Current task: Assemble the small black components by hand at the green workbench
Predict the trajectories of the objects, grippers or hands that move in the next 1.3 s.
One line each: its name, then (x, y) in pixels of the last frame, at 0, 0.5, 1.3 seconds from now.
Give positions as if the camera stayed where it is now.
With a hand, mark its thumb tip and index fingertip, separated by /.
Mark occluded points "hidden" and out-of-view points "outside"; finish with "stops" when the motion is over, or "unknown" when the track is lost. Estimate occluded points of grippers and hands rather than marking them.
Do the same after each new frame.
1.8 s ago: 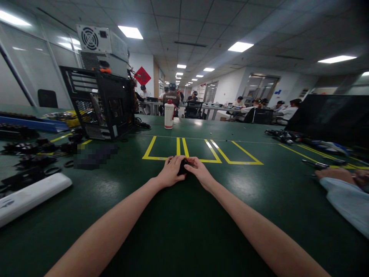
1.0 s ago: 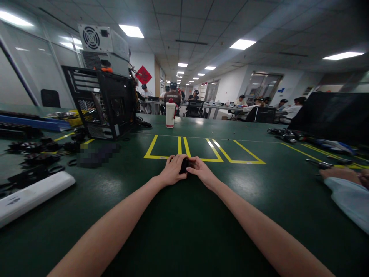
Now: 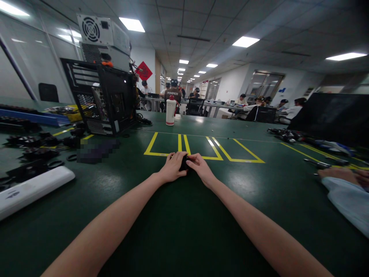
black round plastic housing: (184, 163) (185, 162) (178, 158)
left hand: (186, 170)/(189, 155) (186, 170)/(189, 155) (184, 164)/(181, 151)
right hand: (188, 162)/(189, 157) (188, 168)/(190, 159) (194, 166)/(195, 160)

